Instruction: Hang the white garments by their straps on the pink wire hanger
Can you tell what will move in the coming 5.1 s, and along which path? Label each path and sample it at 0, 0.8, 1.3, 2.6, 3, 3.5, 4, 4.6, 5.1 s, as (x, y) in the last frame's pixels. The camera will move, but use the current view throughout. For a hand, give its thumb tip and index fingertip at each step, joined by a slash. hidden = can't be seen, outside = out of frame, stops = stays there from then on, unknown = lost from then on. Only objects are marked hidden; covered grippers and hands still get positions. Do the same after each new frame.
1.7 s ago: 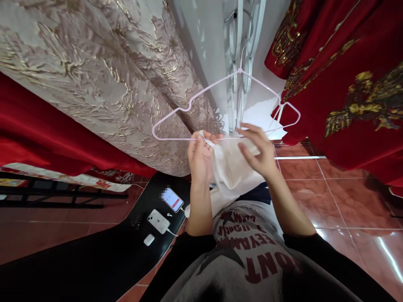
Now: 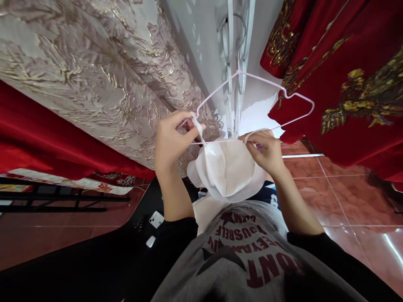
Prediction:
pink wire hanger: (242, 111) (237, 109) (235, 111) (230, 108) (226, 110) (233, 107) (240, 107) (244, 109) (245, 106)
white strappy garment: (227, 172) (242, 167) (231, 171) (236, 166) (232, 170) (237, 164) (233, 173) (222, 171) (230, 171)
left hand: (203, 126)/(200, 119) (186, 129)/(192, 136) (186, 127)/(193, 137) (201, 137)/(204, 141) (195, 135)/(200, 138) (194, 130)/(198, 138) (211, 140)/(209, 140) (203, 132)/(203, 122) (193, 135)/(198, 144)
right hand: (248, 141)/(242, 147) (314, 115)/(321, 105) (270, 116)/(273, 99) (263, 136)/(268, 119) (265, 123)/(266, 125) (320, 111)/(342, 94) (230, 143)/(227, 139) (233, 147)/(233, 143) (231, 146)/(228, 142)

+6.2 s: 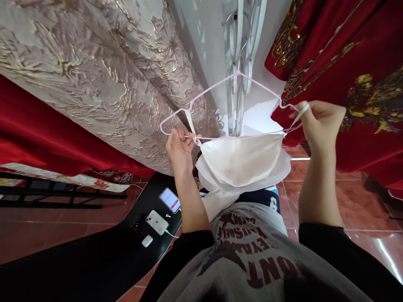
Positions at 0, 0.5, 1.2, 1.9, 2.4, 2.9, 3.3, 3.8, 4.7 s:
pink wire hanger: (236, 108) (242, 110) (240, 108) (239, 110) (232, 110) (227, 110) (225, 110) (239, 110) (243, 110)
white strappy garment: (241, 166) (240, 170) (233, 167) (232, 172) (223, 171) (236, 169) (234, 169) (243, 172) (225, 170)
left hand: (172, 122)/(181, 139) (179, 123)/(185, 139) (184, 129)/(190, 142) (191, 148)/(196, 149) (191, 138)/(195, 132) (200, 131)/(204, 139) (194, 127)/(198, 136) (203, 129)/(206, 137) (194, 125)/(188, 112)
right hand: (296, 103)/(292, 118) (301, 107)/(301, 120) (238, 145)/(230, 131) (241, 140)/(230, 139) (229, 150)/(220, 139) (268, 132)/(267, 123) (285, 111)/(284, 94) unknown

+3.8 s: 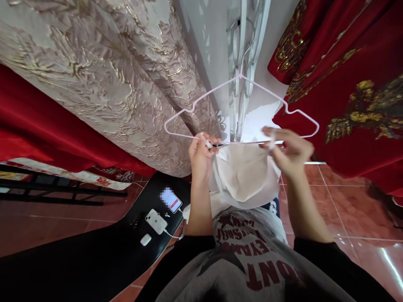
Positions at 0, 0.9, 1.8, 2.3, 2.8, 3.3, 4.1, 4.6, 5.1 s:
pink wire hanger: (241, 113) (245, 113) (245, 112) (239, 114) (239, 114) (246, 114) (232, 112) (228, 113) (228, 112)
white strappy garment: (242, 174) (225, 172) (237, 171) (240, 171) (235, 171) (235, 173) (239, 172) (235, 169) (236, 170)
left hand: (205, 131)/(208, 139) (196, 127)/(191, 114) (191, 133)/(195, 141) (185, 132)/(190, 141) (193, 135)/(197, 140) (181, 137)/(184, 124) (204, 134)/(210, 136) (201, 130)/(205, 131) (202, 131)/(208, 133)

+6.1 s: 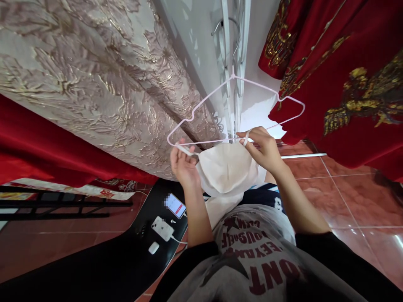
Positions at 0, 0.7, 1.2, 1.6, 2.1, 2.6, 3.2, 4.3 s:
pink wire hanger: (235, 112) (240, 113) (240, 111) (234, 110) (238, 111) (236, 109) (234, 112) (223, 113)
white strappy garment: (227, 172) (230, 173) (232, 171) (244, 166) (238, 171) (231, 167) (235, 170) (231, 171)
left hand: (186, 149)/(180, 142) (195, 121)/(189, 119) (201, 138)/(199, 137) (191, 134)/(196, 137) (194, 134)/(197, 138) (189, 143)/(187, 141) (165, 134)/(173, 123) (190, 136)/(196, 143)
right hand: (241, 142)/(233, 138) (240, 146)/(235, 143) (239, 147)/(232, 141) (299, 126)/(317, 105) (298, 104)/(298, 102) (236, 143)/(231, 135) (239, 144)/(231, 139) (280, 108)/(276, 102)

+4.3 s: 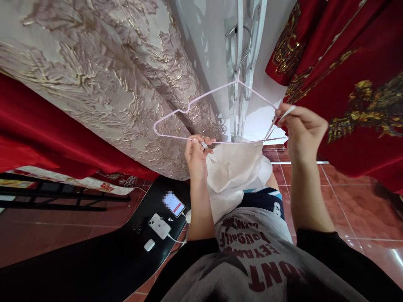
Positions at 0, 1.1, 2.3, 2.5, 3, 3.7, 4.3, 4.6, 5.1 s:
pink wire hanger: (229, 115) (248, 115) (246, 115) (245, 116) (240, 115) (228, 115) (229, 114) (237, 114) (244, 113)
white strappy garment: (234, 172) (228, 174) (246, 170) (236, 172) (234, 174) (229, 173) (236, 170) (251, 172) (224, 171)
right hand: (285, 114)/(281, 108) (250, 148)/(246, 148) (298, 110)/(299, 110) (294, 116)/(297, 108) (242, 142)/(239, 142) (240, 154)/(237, 139) (298, 113)/(294, 104) (313, 129)/(316, 124) (251, 142)/(246, 136)

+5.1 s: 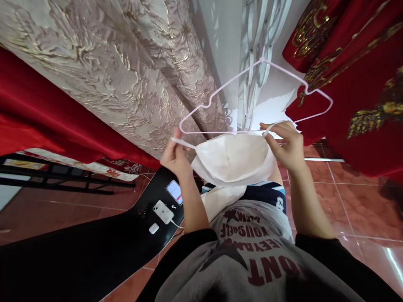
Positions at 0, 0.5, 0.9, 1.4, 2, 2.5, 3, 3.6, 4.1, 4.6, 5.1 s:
pink wire hanger: (258, 101) (260, 101) (257, 100) (258, 101) (259, 101) (255, 102) (247, 101) (250, 100) (255, 101) (261, 103) (257, 101)
white strappy garment: (231, 164) (242, 165) (241, 165) (255, 163) (242, 163) (236, 161) (242, 165) (248, 158) (241, 166) (238, 165) (243, 164)
left hand: (179, 137)/(176, 131) (204, 112)/(200, 110) (204, 127)/(207, 130) (203, 128)/(205, 132) (201, 134)/(210, 138) (158, 118)/(161, 101) (199, 127)/(200, 124) (195, 125)/(199, 131) (204, 134)/(205, 131) (204, 115)/(202, 107) (199, 125)/(201, 129)
right hand: (263, 134)/(257, 128) (265, 136)/(258, 129) (275, 136)/(271, 125) (320, 100)/(323, 99) (254, 135)/(251, 130) (253, 139)/(248, 134) (268, 135)/(272, 118) (359, 98)/(373, 84) (264, 128)/(255, 130) (270, 132)/(259, 132) (267, 135)/(262, 128)

